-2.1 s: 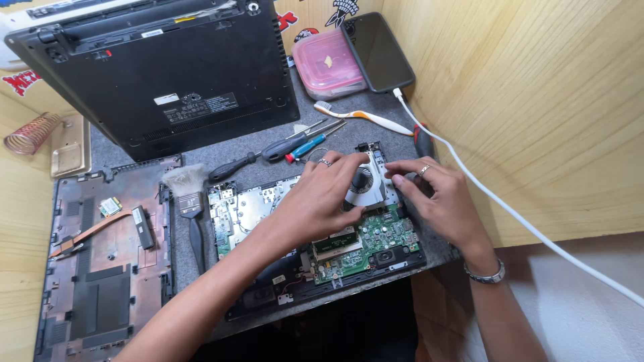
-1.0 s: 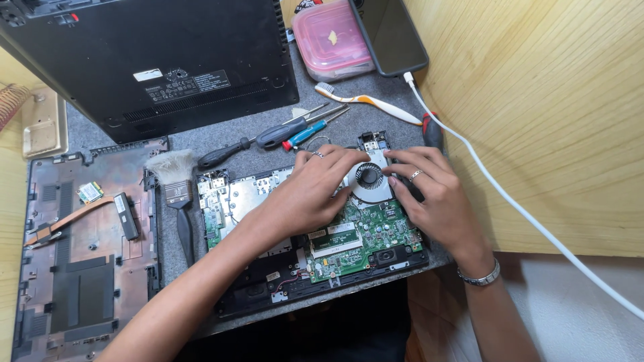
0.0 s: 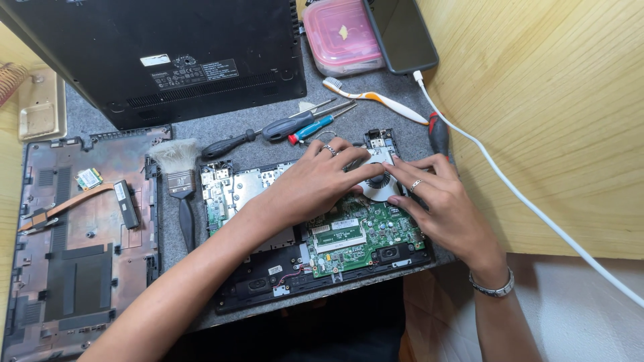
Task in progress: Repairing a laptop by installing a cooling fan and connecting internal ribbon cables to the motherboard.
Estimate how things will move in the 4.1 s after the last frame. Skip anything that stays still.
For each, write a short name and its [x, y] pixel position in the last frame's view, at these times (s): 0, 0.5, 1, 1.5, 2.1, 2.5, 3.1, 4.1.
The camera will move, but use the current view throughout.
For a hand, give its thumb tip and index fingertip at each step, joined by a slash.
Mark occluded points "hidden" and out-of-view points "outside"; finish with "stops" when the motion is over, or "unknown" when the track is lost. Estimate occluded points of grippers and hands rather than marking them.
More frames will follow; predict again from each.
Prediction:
left hand: [361, 187]/[376, 170] [361, 184]/[370, 173] [360, 188]/[372, 171] [371, 199]/[370, 179] [367, 202]/[375, 177] [363, 191]/[370, 187] [364, 190]/[374, 179] [362, 188]/[376, 175]
right hand: [392, 197]/[382, 169] [389, 197]/[387, 162] [393, 196]/[385, 168] [405, 185]/[392, 173] [397, 195]/[389, 181] [394, 195]/[388, 186] [393, 193]/[387, 178] [392, 195]/[381, 181]

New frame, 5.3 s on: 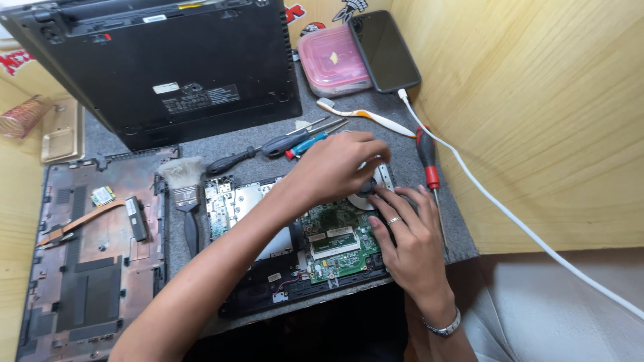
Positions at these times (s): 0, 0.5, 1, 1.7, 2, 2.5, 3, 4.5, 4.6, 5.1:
small teal screwdriver with red cap: [311, 142] [311, 142] [311, 142] [332, 123] [382, 147] [385, 148] [321, 190] [313, 199] stops
left hand: [376, 163]/[382, 162] [438, 142]/[419, 138] [296, 136]/[298, 130] [320, 128]/[315, 119] [372, 149]/[377, 137] [376, 150]/[379, 141] [312, 186]/[317, 185] [303, 195]/[305, 197] [301, 194]/[305, 196] [306, 192]/[309, 193]
right hand: [372, 217]/[370, 195] [369, 218]/[371, 204] [369, 219]/[367, 197] [371, 215]/[368, 195] [370, 214]/[369, 194] [371, 214]/[369, 193] [369, 216]/[366, 196] [366, 219]/[356, 209] stops

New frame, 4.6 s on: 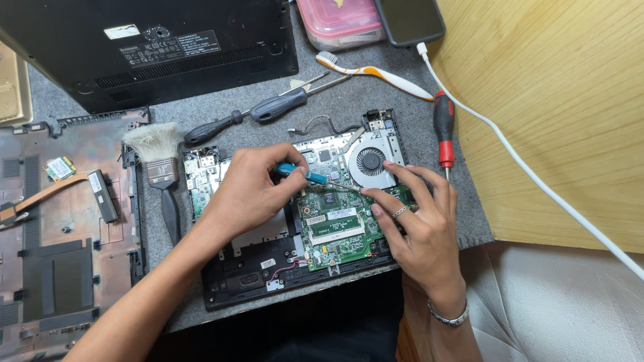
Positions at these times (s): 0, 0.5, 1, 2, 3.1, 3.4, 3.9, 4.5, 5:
left hand: [299, 172]/[304, 175] [305, 170]/[308, 172] [311, 173]/[315, 172] [381, 156]/[384, 140] [367, 159]/[388, 148] [365, 170]/[384, 180] [388, 189]/[392, 197] [410, 188]/[400, 193] [390, 176]/[381, 188]
right hand: [375, 204]/[363, 191] [375, 204]/[367, 193] [376, 204]/[366, 193] [385, 203]/[379, 192] [386, 204]/[384, 189] [387, 204]/[385, 190] [389, 206]/[396, 200] [387, 208]/[394, 188] [390, 205]/[390, 189]

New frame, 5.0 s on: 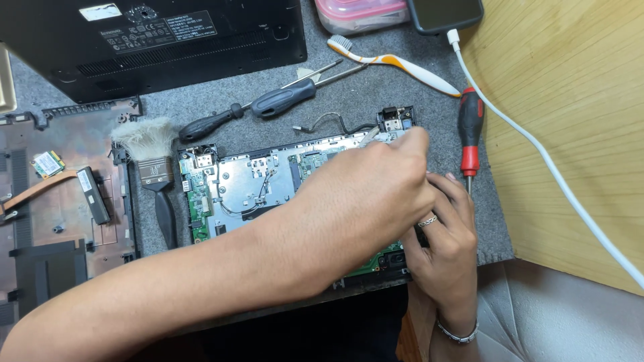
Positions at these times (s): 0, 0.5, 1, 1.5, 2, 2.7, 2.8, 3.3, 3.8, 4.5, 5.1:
small teal screwdriver with red cap: hidden hidden hidden hidden hidden [226, 235] [217, 240] [211, 236] [201, 242] [226, 257] [248, 254]
left hand: [406, 186]/[394, 199] [381, 173]/[384, 189] [416, 190]/[418, 185] [421, 205]/[419, 207] [410, 212]/[397, 219] [216, 246]/[215, 230] [209, 252]/[204, 234] [202, 245]/[202, 230] [192, 253]/[191, 236] [223, 267]/[215, 264] [248, 267]/[238, 280]
right hand: [403, 214]/[403, 197] [401, 210]/[399, 197] [410, 217]/[414, 197] [406, 219]/[408, 199] [401, 215]/[408, 205] [396, 218]/[387, 199] [390, 220]/[386, 197] [393, 217]/[384, 200] [389, 219]/[382, 199] [406, 186]/[399, 172] [363, 243]/[368, 223]

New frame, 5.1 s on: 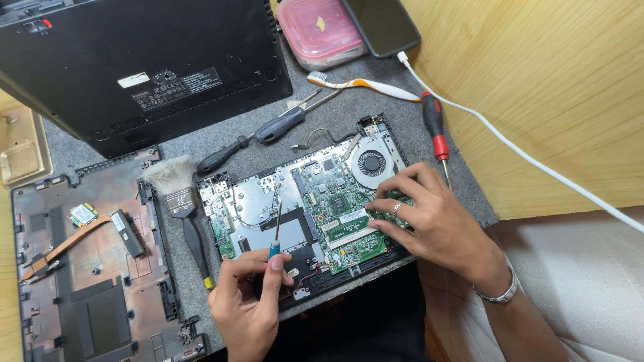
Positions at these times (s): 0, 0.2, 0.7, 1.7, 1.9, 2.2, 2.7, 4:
small teal screwdriver with red cap: [275, 249] [276, 250] [311, 230] [362, 169] [362, 164] [368, 168] [368, 173] [364, 172]
left hand: [276, 260]/[269, 273] [278, 262]/[271, 273] [316, 237]/[314, 225] [364, 185]/[378, 187] [363, 182]/[381, 183] [371, 184]/[383, 187] [368, 186]/[385, 184] [369, 190]/[381, 192]
right hand: [368, 224]/[369, 206] [363, 214]/[373, 210] [380, 200]/[386, 198] [395, 186]/[390, 188] [405, 180]/[401, 182] stops

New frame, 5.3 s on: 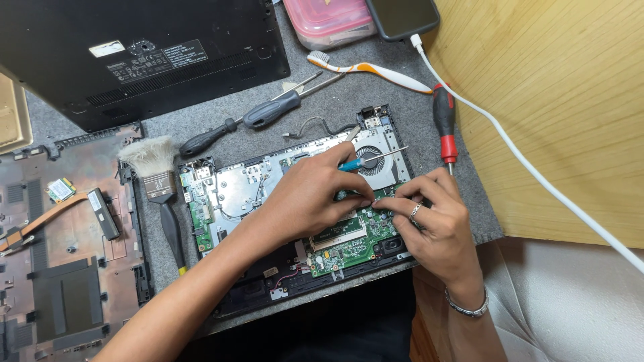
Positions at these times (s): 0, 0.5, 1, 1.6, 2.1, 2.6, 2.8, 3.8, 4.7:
small teal screwdriver with red cap: [354, 165] [354, 162] [319, 205] [329, 208] stops
left hand: [361, 200]/[366, 197] [363, 202]/[368, 198] [320, 217]/[318, 203] [322, 219]/[334, 207] [321, 219]/[330, 208] [321, 218]/[328, 209] [325, 219]/[334, 212] [327, 218]/[332, 213] [328, 215]/[315, 221]
right hand: [397, 202]/[377, 204] [397, 199]/[375, 200] [395, 195]/[375, 201] [396, 197]/[374, 205] [394, 197]/[375, 203] [395, 196]/[377, 204] [395, 196]/[377, 204] [394, 197]/[377, 205] [382, 201]/[376, 203]

